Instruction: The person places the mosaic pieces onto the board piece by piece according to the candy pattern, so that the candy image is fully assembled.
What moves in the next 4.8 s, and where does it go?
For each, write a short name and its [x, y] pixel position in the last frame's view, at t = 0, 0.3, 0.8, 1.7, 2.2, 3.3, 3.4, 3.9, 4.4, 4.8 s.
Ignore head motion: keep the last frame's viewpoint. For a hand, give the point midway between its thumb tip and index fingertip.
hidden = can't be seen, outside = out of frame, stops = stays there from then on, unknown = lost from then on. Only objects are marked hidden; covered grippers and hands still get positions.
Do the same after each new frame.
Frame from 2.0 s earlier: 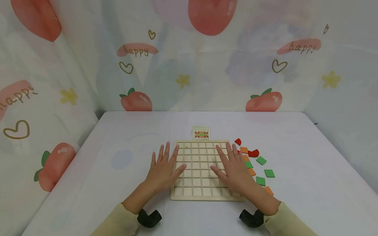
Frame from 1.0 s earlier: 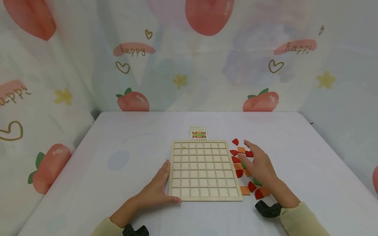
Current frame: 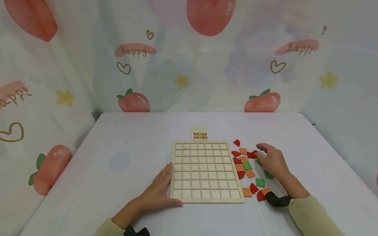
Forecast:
red quarter-circle tile: [255, 153] [255, 152] [256, 152] [255, 150] [257, 150] [248, 149] [245, 149] [235, 152] [228, 158] [227, 158]
right hand: [262, 150] [261, 151] [261, 151] [260, 149] [262, 151] [255, 147] [252, 148] [242, 151] [235, 156] [234, 158]

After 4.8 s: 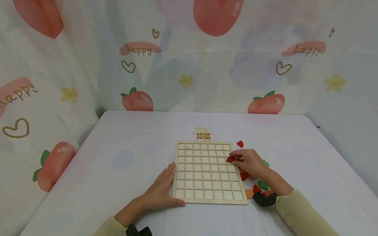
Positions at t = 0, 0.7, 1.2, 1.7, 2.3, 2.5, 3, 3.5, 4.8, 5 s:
right hand: [237, 159] [237, 160] [237, 160] [237, 160] [240, 159] [244, 158] [251, 154] [252, 151] stops

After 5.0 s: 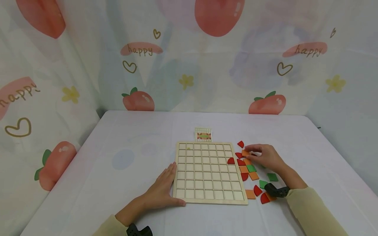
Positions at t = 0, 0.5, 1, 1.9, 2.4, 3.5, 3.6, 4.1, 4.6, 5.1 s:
orange square tile: [245, 153] [242, 156] [237, 162] [233, 167] stops
right hand: [252, 152] [247, 155] [243, 161] [239, 167] [239, 167] [240, 162] [241, 160] [243, 151] [246, 145] [246, 144]

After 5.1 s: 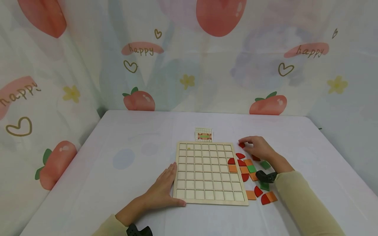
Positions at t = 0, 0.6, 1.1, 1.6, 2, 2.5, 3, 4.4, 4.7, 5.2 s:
red quarter-circle tile: [242, 145] [244, 148] [244, 150] [243, 152] [244, 151] [244, 151] [243, 158] [235, 175] stops
right hand: [247, 145] [248, 147] [250, 150] [249, 150] [249, 150] [250, 149] [248, 158] [240, 174] stops

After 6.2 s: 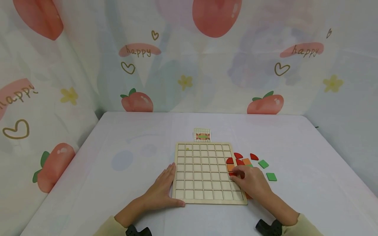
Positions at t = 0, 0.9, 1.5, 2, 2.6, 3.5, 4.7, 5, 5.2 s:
red quarter-circle tile: [254, 157] [254, 157] [252, 155] [253, 155] [253, 155] [240, 156] [225, 157] [224, 158] [222, 158]
right hand: [238, 173] [251, 158] [256, 153] [257, 155] [256, 155] [243, 155] [229, 156] [227, 157] [226, 157]

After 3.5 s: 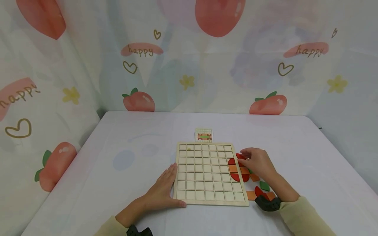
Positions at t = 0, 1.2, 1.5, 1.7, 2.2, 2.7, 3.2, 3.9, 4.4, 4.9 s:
red quarter-circle tile: [242, 157] [227, 158] [225, 159] [224, 159] stops
right hand: [245, 156] [231, 157] [229, 158] [228, 158] [227, 159] [227, 159] [227, 159] [242, 158] [256, 159] [266, 159]

